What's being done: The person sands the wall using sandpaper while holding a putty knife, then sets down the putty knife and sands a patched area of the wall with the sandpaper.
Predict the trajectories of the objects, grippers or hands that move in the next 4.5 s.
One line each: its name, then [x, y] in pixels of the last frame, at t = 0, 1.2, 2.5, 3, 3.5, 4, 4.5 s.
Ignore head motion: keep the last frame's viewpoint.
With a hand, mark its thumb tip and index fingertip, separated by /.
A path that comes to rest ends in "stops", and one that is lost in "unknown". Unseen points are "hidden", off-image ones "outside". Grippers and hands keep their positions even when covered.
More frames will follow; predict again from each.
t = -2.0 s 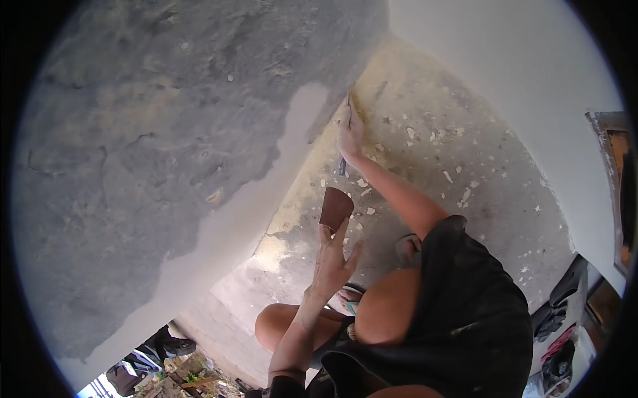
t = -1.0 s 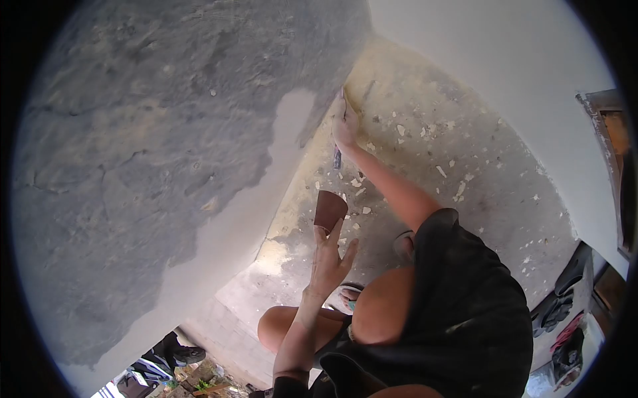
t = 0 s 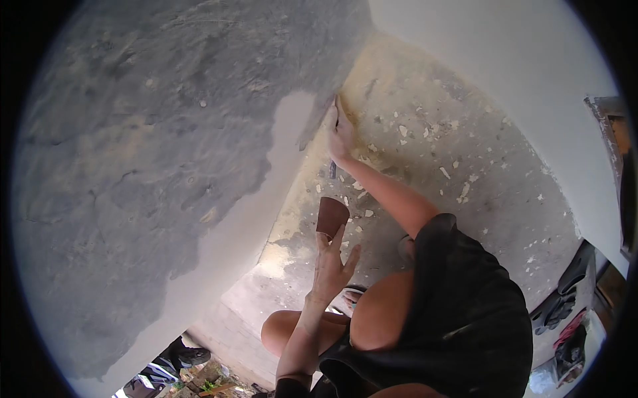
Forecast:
brown sandpaper sheet: [332, 218] [334, 213] [333, 216] [328, 232] [322, 238] [329, 229] [341, 216]
putty knife with pink blade: [335, 139] [337, 136] [337, 135] [327, 134] [333, 137] [380, 117] [372, 91]
left hand: [357, 247]/[344, 225] [357, 244]/[345, 222] [360, 249]/[345, 226] [356, 263]/[340, 240] [354, 268]/[336, 245] [358, 261]/[342, 237] [369, 253]/[352, 225]
right hand: [333, 108]/[336, 95] [337, 105]/[336, 95] [336, 102]/[337, 91] [335, 95]/[334, 88] [335, 99]/[338, 87] [383, 78]/[372, 88] [361, 93]/[362, 92]

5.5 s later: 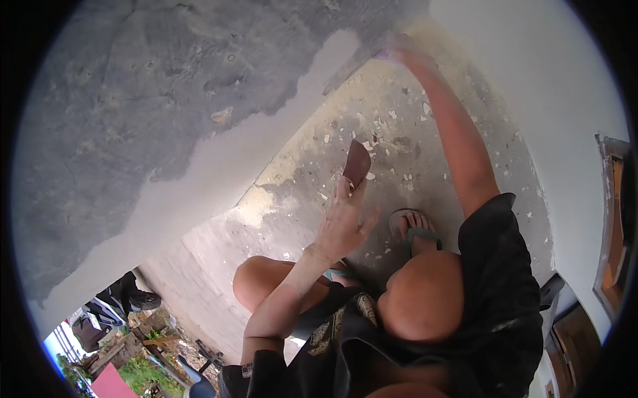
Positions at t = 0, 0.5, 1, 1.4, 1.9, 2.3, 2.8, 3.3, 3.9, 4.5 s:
brown sandpaper sheet: [356, 164] [352, 179] [355, 181] [355, 181] [342, 174] [346, 172] [338, 187] [399, 71] [337, 53] [330, 47]
putty knife with pink blade: [401, 56] [366, 97] [355, 97] [357, 97] [371, 115] [396, 136] stops
left hand: [376, 211]/[362, 180] [365, 223]/[350, 202] [367, 226]/[352, 204] [367, 226]/[353, 204] [357, 214]/[345, 195] [331, 188]/[337, 185] [312, 188]/[313, 190] [324, 204]/[319, 188] [318, 208]/[311, 187] [319, 204]/[313, 183]
right hand: [388, 47]/[385, 43] [360, 97]/[359, 95] [347, 91]/[345, 94] [350, 94]/[349, 95] [364, 117]/[361, 110] [394, 152]/[382, 117] [335, 211]/[335, 187] [379, 72]/[389, 64] [323, 59]/[343, 39] [315, 52]/[340, 30]

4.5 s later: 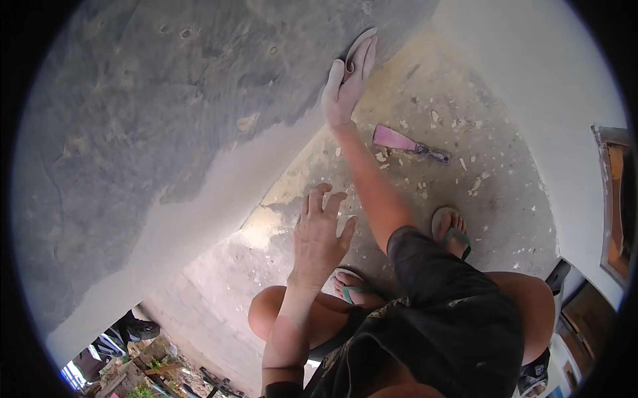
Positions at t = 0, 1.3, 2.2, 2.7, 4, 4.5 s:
brown sandpaper sheet: [357, 54] [356, 58] [342, 74] [340, 77] [384, 58] [381, 58]
left hand: [351, 219]/[344, 197] [349, 218]/[339, 196] [344, 211]/[335, 191] [357, 204]/[348, 183] [355, 211]/[346, 191] [355, 217]/[346, 196]
right hand: [343, 57]/[366, 37] [336, 72]/[347, 53] [331, 82]/[344, 59] [334, 83]/[340, 62] [388, 57]/[388, 51] [370, 61]/[378, 48]

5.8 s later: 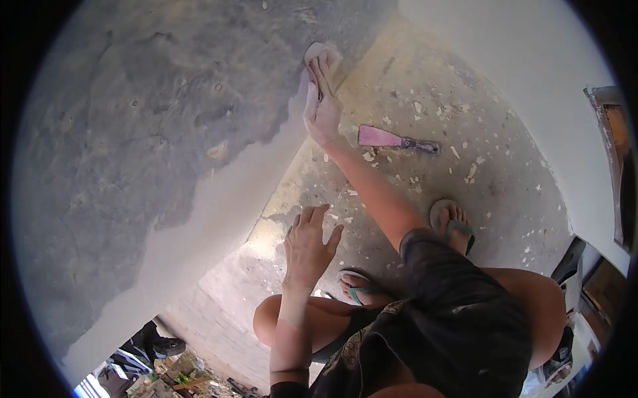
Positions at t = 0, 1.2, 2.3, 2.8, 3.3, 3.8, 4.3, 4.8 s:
brown sandpaper sheet: [318, 68] [347, 64] [322, 48] [347, 66] [311, 73] [316, 85] [339, 82] [336, 80]
left hand: [339, 227]/[329, 207] [340, 231]/[329, 210] [344, 237]/[332, 214] [345, 238]/[335, 214] [343, 240]/[331, 217] stops
right hand: [318, 76]/[324, 58] [327, 66]/[333, 50] [320, 65]/[323, 44] [333, 70]/[335, 57] [308, 83]/[315, 62] [314, 88]/[318, 70] [322, 89]/[329, 75] [313, 90]/[315, 76]

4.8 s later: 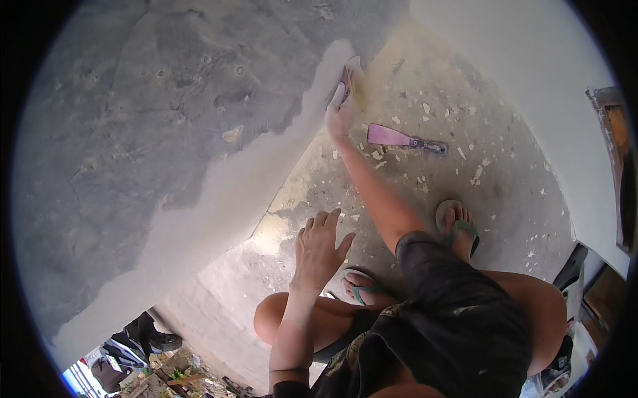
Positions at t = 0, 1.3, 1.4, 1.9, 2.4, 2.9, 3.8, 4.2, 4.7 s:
brown sandpaper sheet: [349, 77] [335, 51] [357, 49] [346, 50] [347, 30] [382, 12] [393, 14] [385, 17] [394, 12]
left hand: [349, 236]/[338, 212] [354, 234]/[342, 209] [355, 237]/[343, 213] [353, 236]/[342, 212] [353, 231]/[340, 208] [363, 226]/[352, 202] [362, 233]/[350, 208] stops
right hand: [326, 85]/[329, 72] [337, 59]/[338, 46] [342, 60]/[343, 47] [334, 64]/[339, 46] [353, 34]/[357, 19] [377, 21]/[381, 9] [380, 22]/[386, 8] [379, 20]/[384, 7] [375, 20]/[379, 11]

